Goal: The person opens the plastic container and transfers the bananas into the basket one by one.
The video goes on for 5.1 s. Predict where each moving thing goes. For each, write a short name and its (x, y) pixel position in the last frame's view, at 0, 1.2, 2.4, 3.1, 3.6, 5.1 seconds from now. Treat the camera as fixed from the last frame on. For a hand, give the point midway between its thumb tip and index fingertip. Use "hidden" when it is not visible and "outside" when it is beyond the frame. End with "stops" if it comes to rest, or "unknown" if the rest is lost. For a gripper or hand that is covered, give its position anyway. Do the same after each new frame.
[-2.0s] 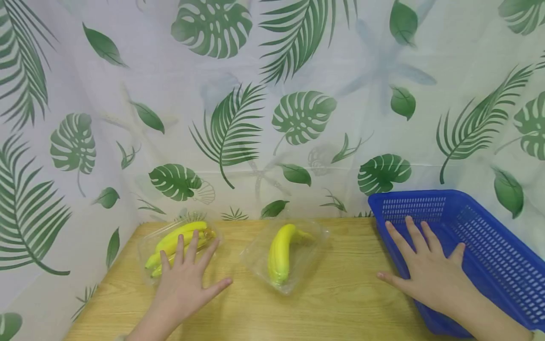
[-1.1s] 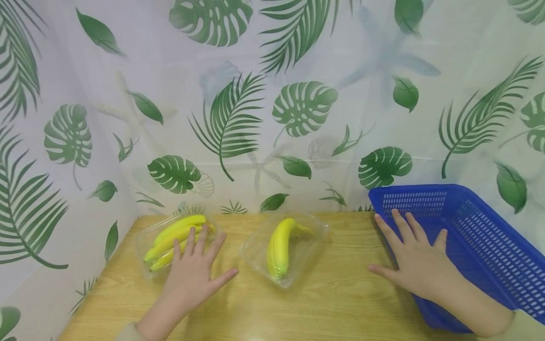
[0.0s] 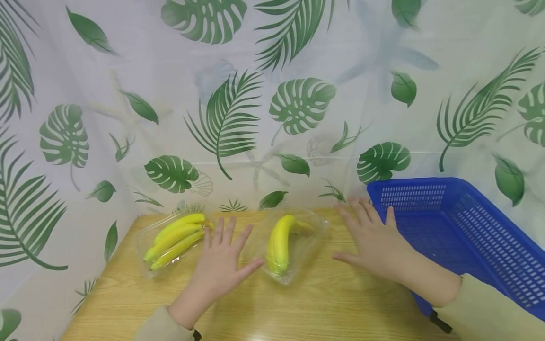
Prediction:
clear plastic clamshell container with banana: (284, 245) (285, 245) (284, 245) (285, 246) (288, 248) (296, 256)
right hand: (336, 222) (311, 226) (314, 238) unknown

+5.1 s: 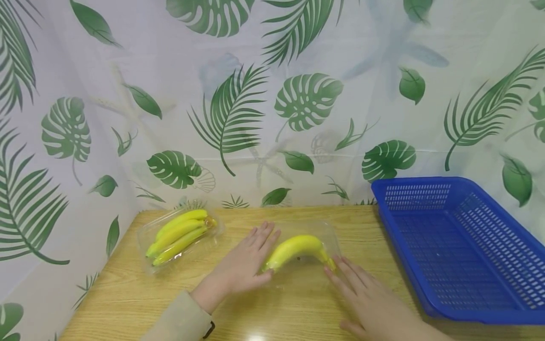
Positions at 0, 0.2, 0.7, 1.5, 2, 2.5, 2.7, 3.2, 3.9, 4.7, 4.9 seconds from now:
left hand: (285, 242) (286, 244) (289, 247) (292, 249) (292, 248) (295, 249) (298, 251) (313, 258) (334, 273) unknown
right hand: (334, 285) (335, 287) (340, 291) (344, 294) (344, 295) (348, 291) (353, 286) (362, 279) (368, 281) stops

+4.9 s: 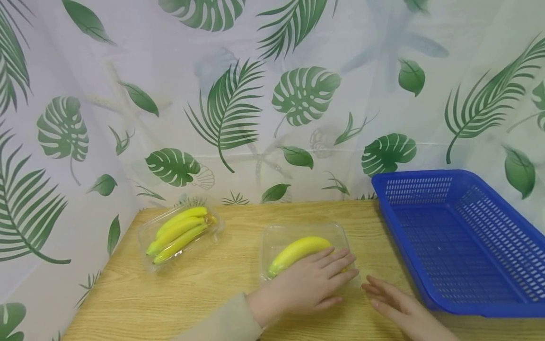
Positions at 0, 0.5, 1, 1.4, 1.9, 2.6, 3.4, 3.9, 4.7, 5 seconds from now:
left hand: (352, 275) (356, 274) (355, 273) (353, 267) stops

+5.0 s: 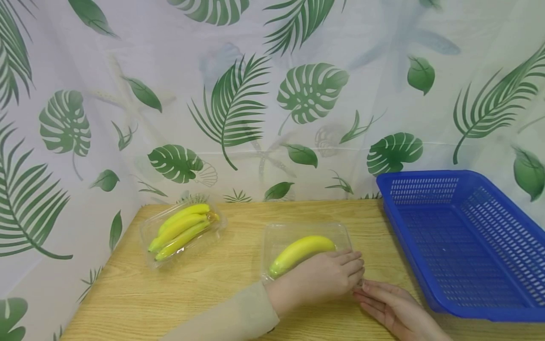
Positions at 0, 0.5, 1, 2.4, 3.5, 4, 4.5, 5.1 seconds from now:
left hand: (359, 266) (359, 271) (360, 272) (360, 272) (362, 268) (363, 271) (357, 265) (349, 260)

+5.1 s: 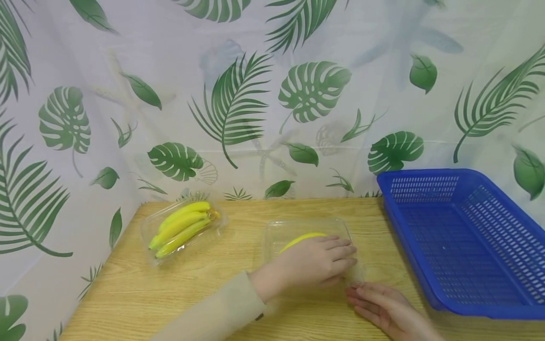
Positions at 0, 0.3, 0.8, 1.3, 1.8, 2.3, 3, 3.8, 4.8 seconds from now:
left hand: (351, 259) (344, 257) (329, 253) (314, 252) (297, 248) (285, 249) (279, 257) (280, 264) (280, 264)
right hand: (358, 280) (349, 282) (338, 286) (325, 290) (315, 292) (305, 290) (296, 287) (284, 279) (287, 275)

